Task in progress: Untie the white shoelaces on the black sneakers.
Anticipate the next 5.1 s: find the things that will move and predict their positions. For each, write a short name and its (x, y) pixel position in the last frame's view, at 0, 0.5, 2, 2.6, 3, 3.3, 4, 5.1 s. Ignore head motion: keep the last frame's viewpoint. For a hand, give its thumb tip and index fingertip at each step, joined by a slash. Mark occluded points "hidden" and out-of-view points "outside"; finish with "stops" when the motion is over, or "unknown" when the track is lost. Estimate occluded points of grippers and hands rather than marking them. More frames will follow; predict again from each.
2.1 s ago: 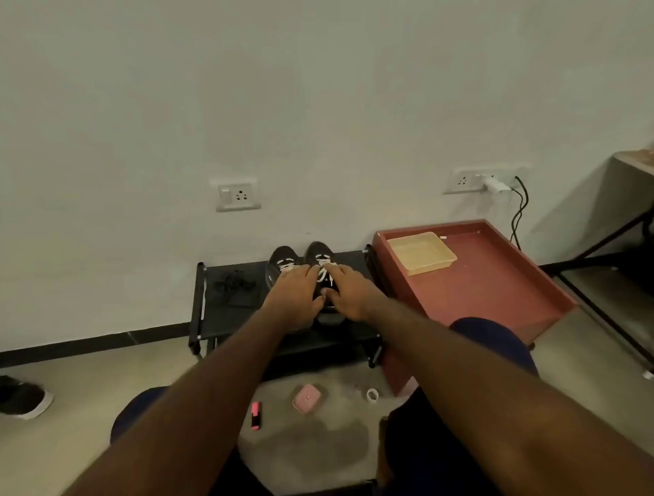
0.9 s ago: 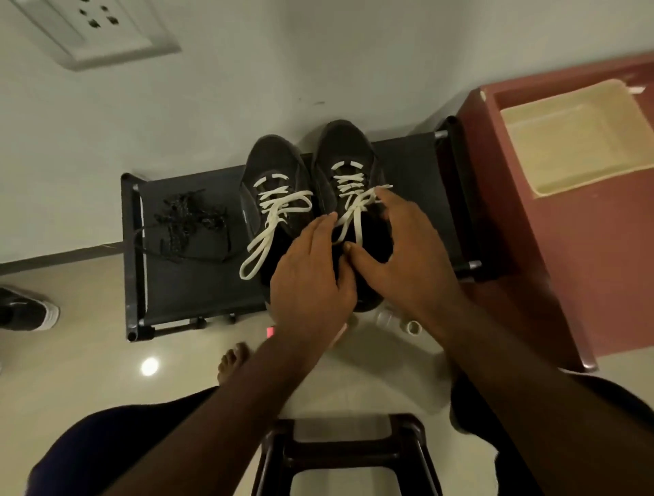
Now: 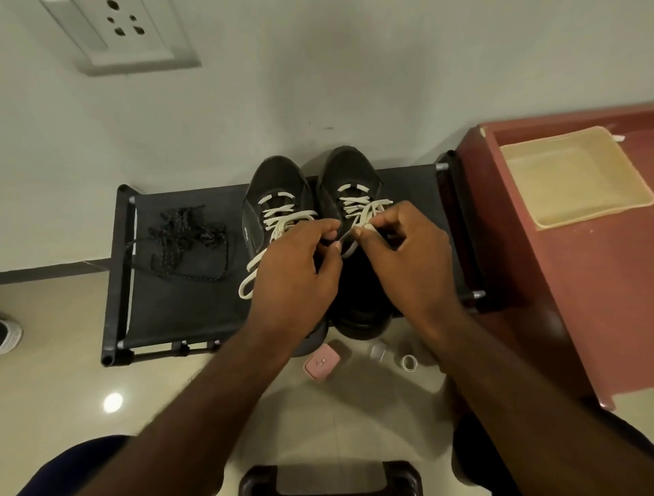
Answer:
white shoelace: (360, 217) (362, 215) (356, 235) (362, 207) (360, 232) (365, 230) (368, 229) (357, 224)
left hand: (335, 241)/(338, 215) (356, 252)/(358, 212) (340, 243)/(351, 248) (386, 265)/(436, 236) (347, 233)/(360, 223) (370, 247)/(380, 219) (371, 238)/(373, 235) (339, 236)/(344, 211)
right hand: (360, 227)/(370, 223) (366, 239)/(364, 237) (365, 240)/(360, 214) (380, 245)/(370, 239) (376, 227)/(368, 220) (372, 233)/(367, 218) (435, 198)/(452, 153) (378, 227)/(372, 224)

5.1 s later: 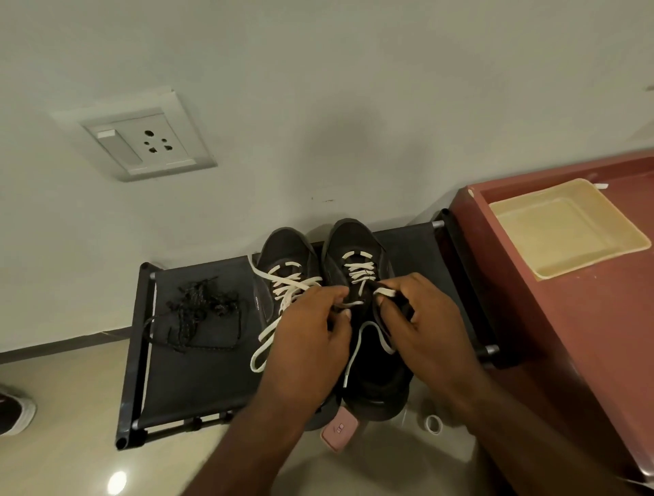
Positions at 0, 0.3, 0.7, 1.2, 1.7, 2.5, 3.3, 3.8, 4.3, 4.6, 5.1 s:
black sneaker: (366, 317) (370, 341) (377, 344) (375, 344) (376, 345) (385, 395) (383, 385) (382, 373) stops
white shoelace: (362, 288) (367, 297) (380, 304) (388, 309) (371, 307) (369, 327) (369, 327) (370, 328) (366, 322) (365, 327) (376, 330)
left hand: (344, 305)/(348, 280) (381, 328)/(373, 299) (378, 333)/(372, 307) (378, 330)/(367, 305) (373, 330)/(350, 337) (372, 396)/(369, 394) (385, 352)/(381, 329) (374, 349)/(385, 345) (383, 350)/(382, 361) (380, 359)/(373, 356) (379, 334)/(396, 357)
right hand: (381, 293)/(375, 290) (384, 317)/(370, 300) (408, 282)/(405, 280) (457, 261)/(455, 246) (387, 331)/(396, 333) (416, 393)/(416, 391) (387, 371)/(382, 334) (397, 354)/(383, 328) (391, 357)/(383, 332) stops

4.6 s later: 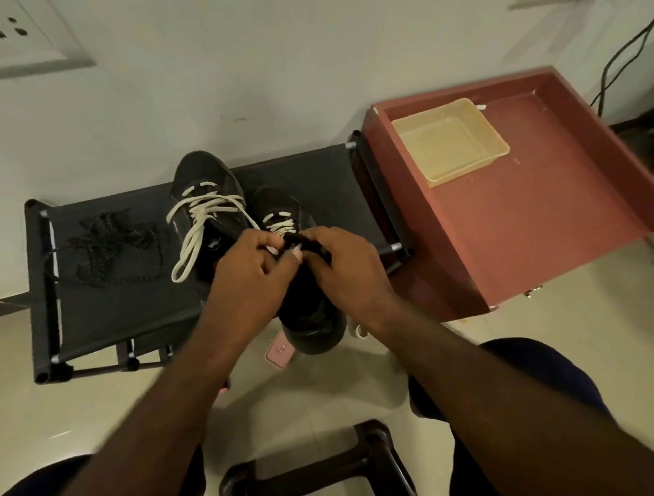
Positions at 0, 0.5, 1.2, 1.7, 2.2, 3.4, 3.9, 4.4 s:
white shoelace: (283, 231) (291, 228) (289, 229) (288, 230) (287, 225) (288, 228) (300, 248) (293, 243)
left hand: (293, 246)/(287, 244) (287, 218)/(302, 234) (294, 234)/(294, 232) (301, 239)/(298, 243) (275, 201)/(275, 227) (277, 208)/(280, 216) (406, 306)/(419, 273) (262, 231)/(282, 200)
right hand: (306, 251)/(298, 234) (308, 249)/(297, 234) (305, 247)/(292, 228) (302, 244)/(288, 227) (305, 247)/(309, 210) (304, 248)/(294, 225) unknown

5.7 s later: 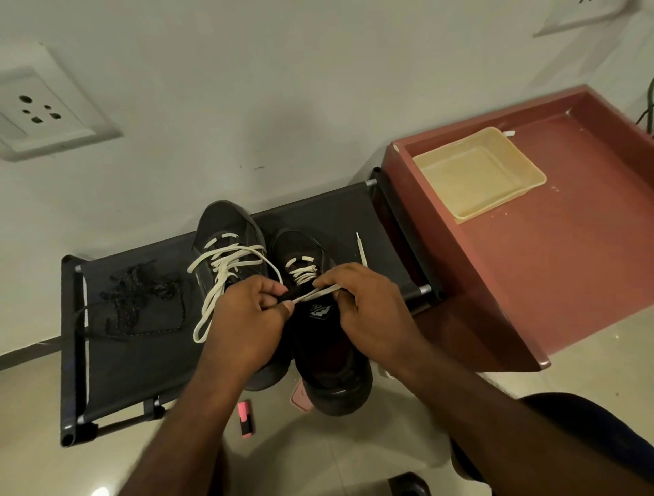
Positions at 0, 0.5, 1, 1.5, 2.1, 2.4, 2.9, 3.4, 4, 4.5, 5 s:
left hand: (290, 300)/(289, 291) (296, 302)/(303, 299) (287, 295)/(292, 288) (292, 296)/(292, 284) (300, 307)/(299, 297) (298, 308)/(298, 290) (297, 307)/(295, 293) (293, 310)/(291, 310) (290, 307)/(289, 308) stops
right hand: (339, 290)/(314, 281) (308, 303)/(304, 289) (299, 293)/(319, 312) (307, 308)/(302, 286) (341, 266)/(337, 256) (309, 317)/(293, 288) (346, 254)/(341, 254) (307, 307)/(303, 290) (334, 252)/(335, 260) (300, 302)/(298, 297) (310, 280)/(313, 285)

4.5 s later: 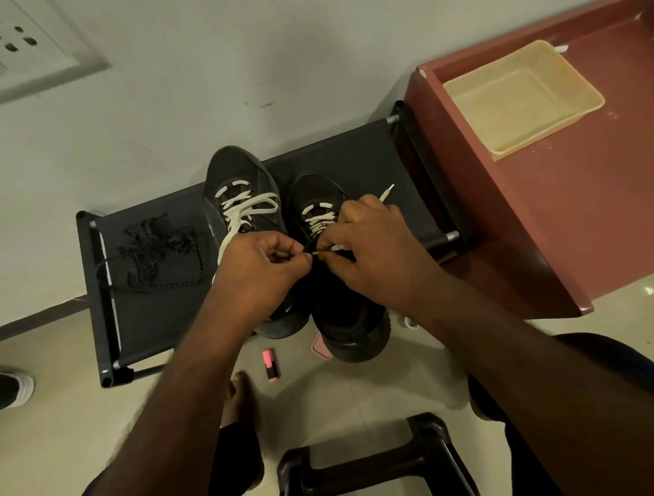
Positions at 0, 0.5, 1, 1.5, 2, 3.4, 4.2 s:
black sneaker: (337, 270) (337, 268) (338, 267) (347, 281) (346, 280) (339, 286) (337, 285)
white shoelace: (323, 229) (327, 233) (330, 225) (340, 241) (332, 238) (318, 231) (324, 232)
left hand: (308, 255)/(307, 255) (308, 256)/(306, 251) (324, 246)/(315, 233) (337, 256)/(332, 268) (356, 273)/(346, 263) (317, 228)/(325, 207) (317, 230)/(323, 225)
right hand: (320, 250)/(317, 244) (330, 225)/(333, 229) (360, 194)/(365, 137) (347, 263)/(355, 251) (351, 263)/(325, 243) (332, 249)/(327, 239) (334, 253)/(329, 241)

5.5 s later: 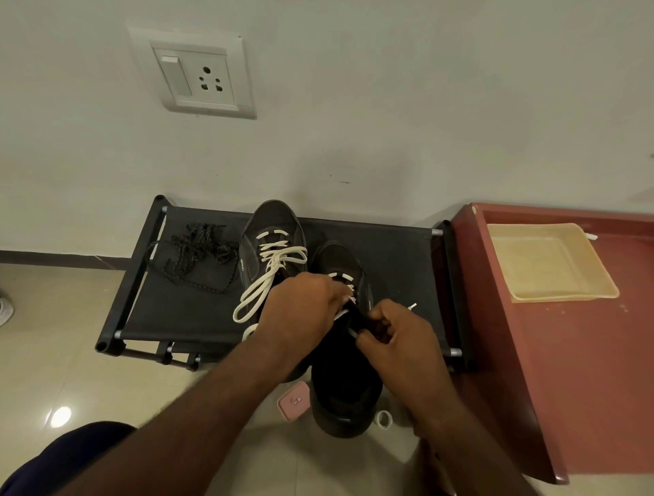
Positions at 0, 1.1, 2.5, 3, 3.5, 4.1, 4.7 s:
left hand: (346, 287)/(356, 284) (307, 257)/(320, 253) (351, 293)/(354, 293) (342, 299)/(373, 275) (333, 264)/(343, 270) (344, 305)/(359, 294) (291, 223)/(290, 223)
right hand: (358, 334)/(365, 333) (355, 336)/(365, 330) (353, 347)/(365, 332) (352, 347)/(363, 330) (349, 341)/(361, 329) (353, 349)/(363, 334) (351, 351)/(362, 334)

